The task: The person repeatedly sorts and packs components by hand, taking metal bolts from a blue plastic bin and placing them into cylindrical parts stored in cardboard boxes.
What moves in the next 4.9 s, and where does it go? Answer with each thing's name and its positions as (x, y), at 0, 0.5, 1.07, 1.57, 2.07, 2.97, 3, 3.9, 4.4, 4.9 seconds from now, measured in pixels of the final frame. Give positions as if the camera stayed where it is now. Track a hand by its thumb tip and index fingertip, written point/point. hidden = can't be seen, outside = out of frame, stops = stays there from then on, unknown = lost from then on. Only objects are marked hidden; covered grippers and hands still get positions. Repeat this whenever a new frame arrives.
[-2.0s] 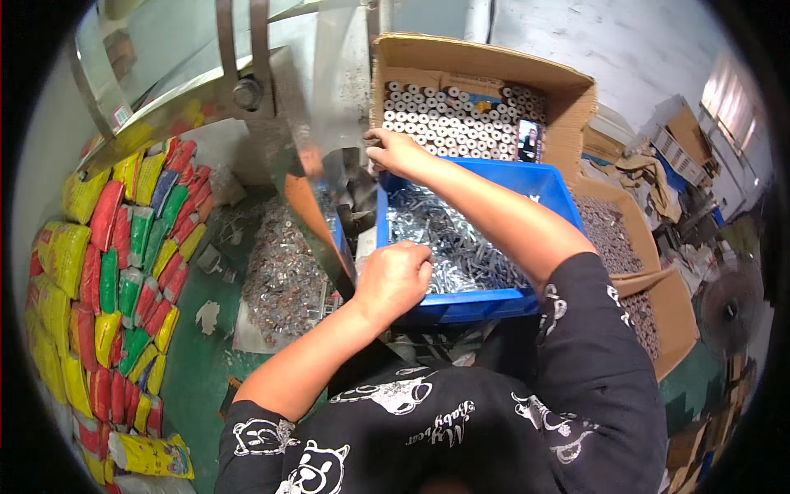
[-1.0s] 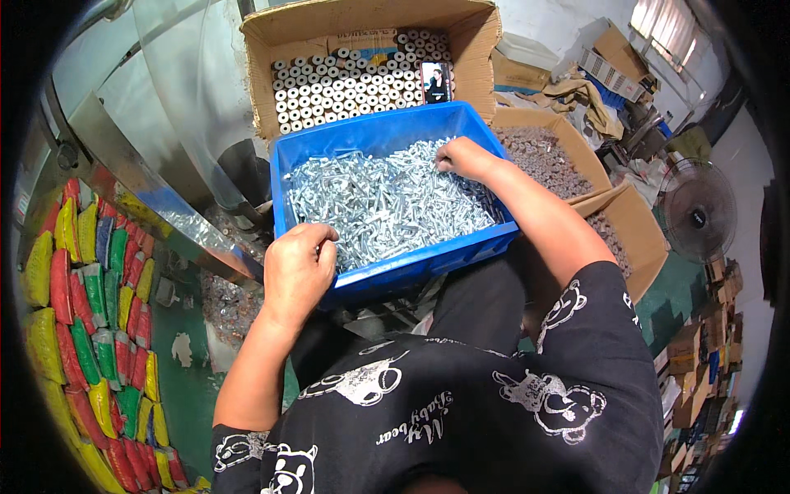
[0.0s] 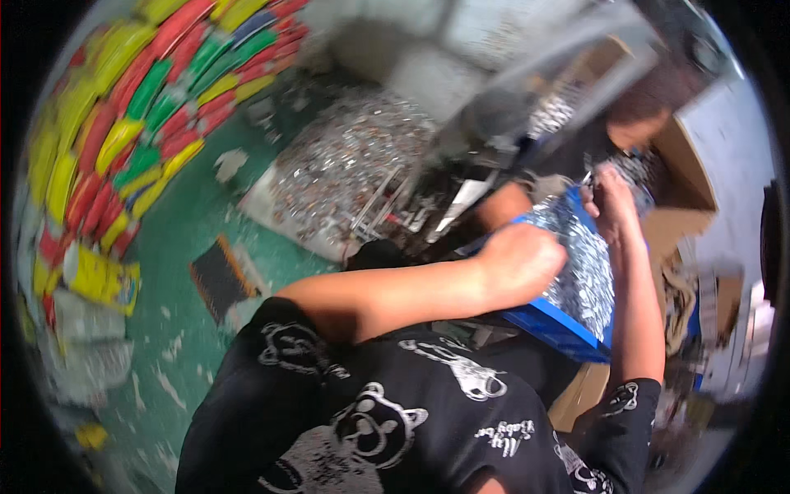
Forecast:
handful of brown cylindrical parts: hidden hidden hidden hidden (643, 348) (633, 362) (638, 350) (594, 228) (502, 99) hidden
left hand: (541, 268)/(538, 265) (541, 272)/(540, 268) (521, 237)/(528, 238) (515, 238)/(524, 238) (507, 237)/(515, 237) (526, 259)/(534, 257) (525, 259)/(533, 258) (533, 269)/(534, 269) (536, 262)/(536, 261) (534, 254)/(537, 252)
right hand: (601, 158)/(590, 165) (617, 205)/(608, 196) (590, 419)/(589, 420) (577, 417)/(580, 415) (641, 352)/(640, 350) (639, 354)/(637, 354) (640, 349)/(637, 348) (612, 140)/(621, 139) (511, 94)/(518, 90) (577, 284)/(588, 252)

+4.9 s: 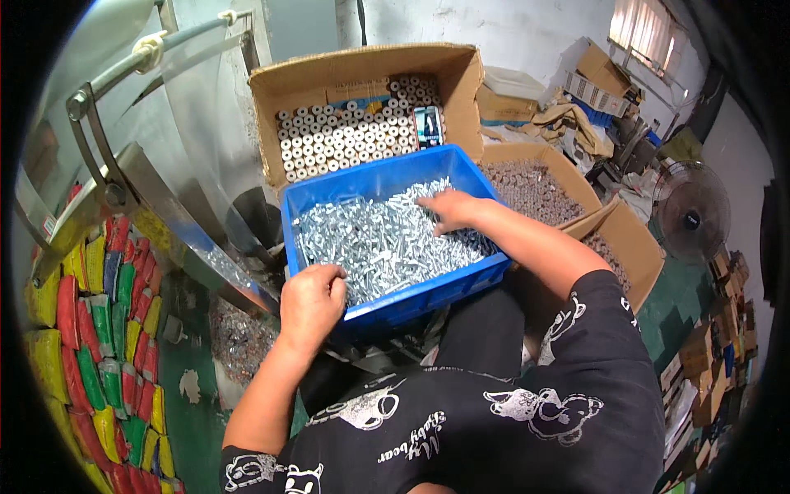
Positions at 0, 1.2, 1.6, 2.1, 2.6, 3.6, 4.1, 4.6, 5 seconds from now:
small bunch of silver bolts: hidden hidden (400, 222) (277, 186) hidden hidden hidden hidden hidden
left hand: (335, 279)/(340, 274) (339, 280)/(344, 276) (339, 279)/(345, 277) (345, 279)/(349, 276) (305, 283)/(313, 279) (311, 299)/(314, 295) (311, 296)/(316, 291) (308, 293)/(312, 289) (299, 290)/(300, 283)
right hand: (439, 233)/(423, 204) (403, 226)/(404, 226) (407, 222)/(409, 221) (275, 176)/(278, 176) (578, 187)/(572, 190) (583, 241)/(592, 236) (595, 244)/(602, 236) (602, 263)/(610, 255) (587, 267)/(596, 259)

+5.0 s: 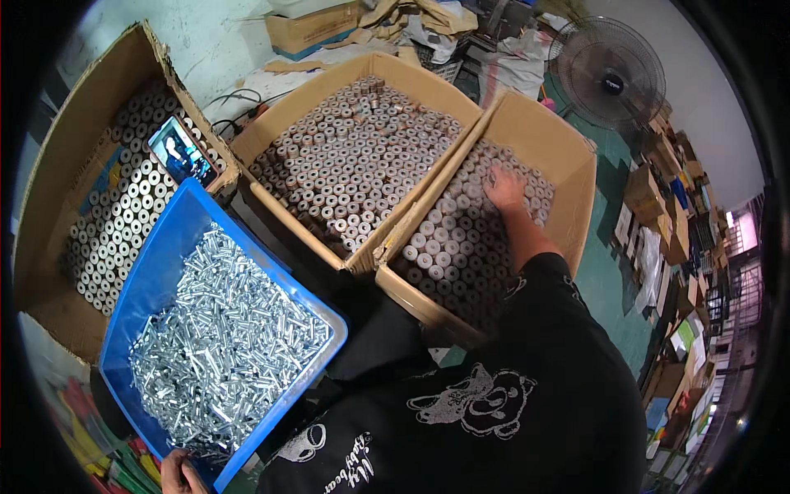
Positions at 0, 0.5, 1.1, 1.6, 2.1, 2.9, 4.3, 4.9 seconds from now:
small bunch of silver bolts: hidden hidden hidden hidden hidden hidden (197, 266) (174, 302)
left hand: (180, 460)/(175, 451) (183, 458)/(182, 451) (195, 458)/(192, 449) (193, 456)/(191, 449) (208, 443)/(209, 443) (195, 434)/(194, 425) (186, 452)/(186, 444) (190, 454)/(190, 446)
right hand: (487, 184)/(495, 168) (486, 194)/(494, 188) (431, 109)/(438, 105) (253, 70)/(251, 71) (130, 186)/(126, 169) (83, 347)/(72, 338) (180, 258)/(183, 266) (181, 309)/(167, 301)

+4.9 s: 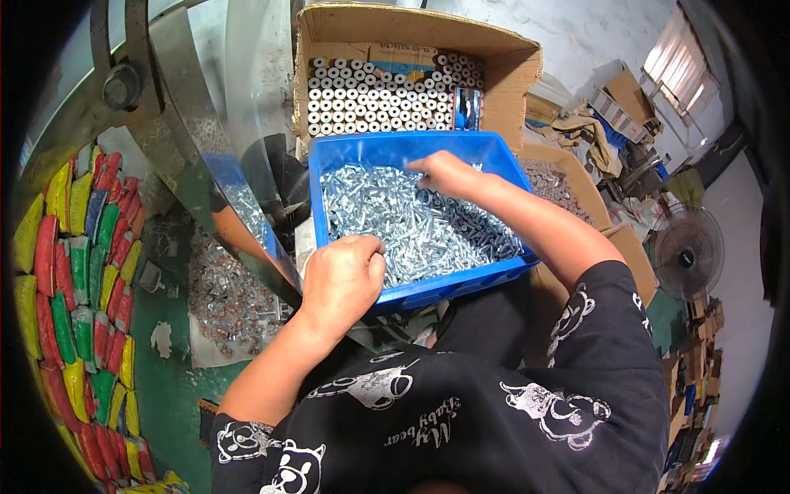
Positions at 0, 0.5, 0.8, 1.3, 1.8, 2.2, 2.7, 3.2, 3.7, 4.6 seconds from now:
small bunch of silver bolts: (416, 177) (403, 150) (318, 129) hidden hidden hidden hidden hidden hidden hidden
handful of brown cylindrical parts: hidden hidden hidden hidden hidden (584, 214) (546, 191) (557, 176) hidden hidden
left hand: (372, 254)/(377, 251) (371, 253)/(375, 250) (372, 255)/(374, 250) (323, 249)/(333, 247) (333, 252)/(340, 249) (336, 256)/(342, 253) (354, 265)/(361, 259) (358, 260)/(363, 254) (400, 255)/(392, 254) (406, 235)/(403, 231)
right hand: (417, 185)/(410, 172) (404, 142)/(403, 152) (317, 121)/(313, 120) (600, 224)/(594, 227) (563, 288)/(564, 287) (583, 203)/(575, 202) (545, 192)/(550, 189) (560, 161)/(553, 162) (328, 99)/(328, 88) (359, 83)/(347, 76)

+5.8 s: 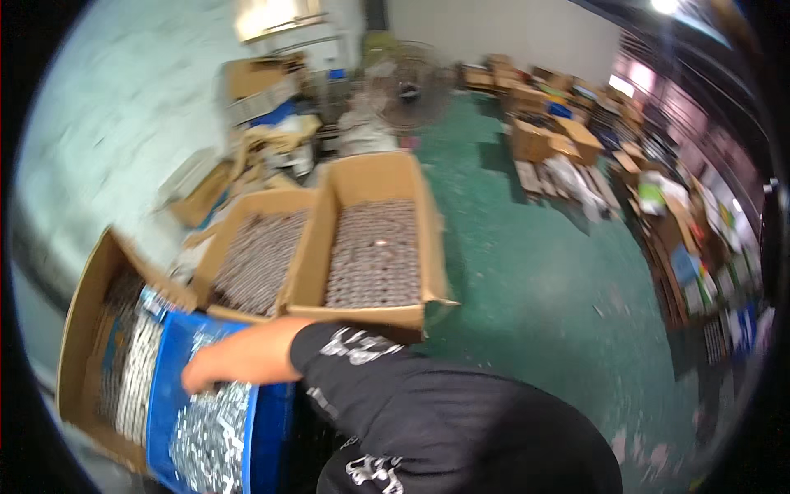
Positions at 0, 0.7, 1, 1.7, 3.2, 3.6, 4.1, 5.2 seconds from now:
left hand: outside/(208, 493) outside outside outside/(225, 492) outside outside outside outside
right hand: (212, 391)/(202, 389) (184, 400)/(179, 390) (174, 393)/(182, 397) (175, 417)/(175, 406) (349, 265)/(350, 261) (311, 230)/(308, 238) (241, 269)/(246, 261) (250, 305)/(251, 297)

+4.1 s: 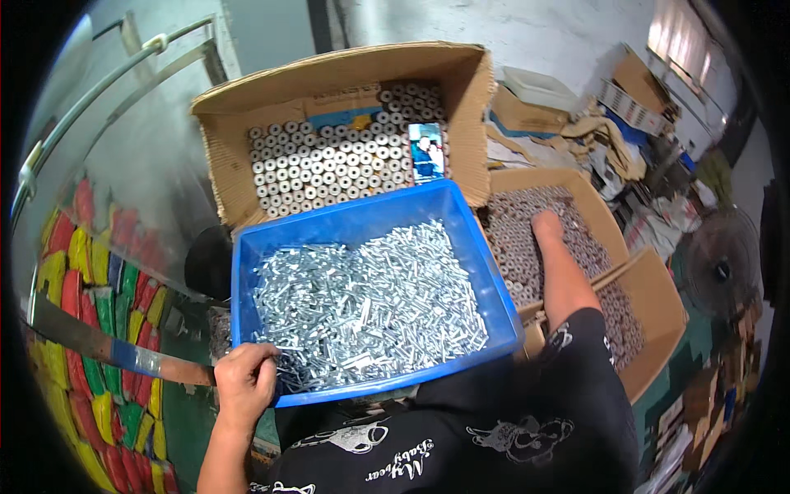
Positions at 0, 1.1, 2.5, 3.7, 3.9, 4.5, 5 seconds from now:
small bunch of silver bolts: hidden hidden hidden (397, 254) (399, 251) (388, 219) (366, 234)
right hand: (536, 217)/(543, 217) (510, 249)/(517, 245) (338, 127)/(352, 115) (402, 267)/(397, 253) (403, 261)/(397, 251) (383, 203)/(383, 210) (371, 235)/(378, 230)

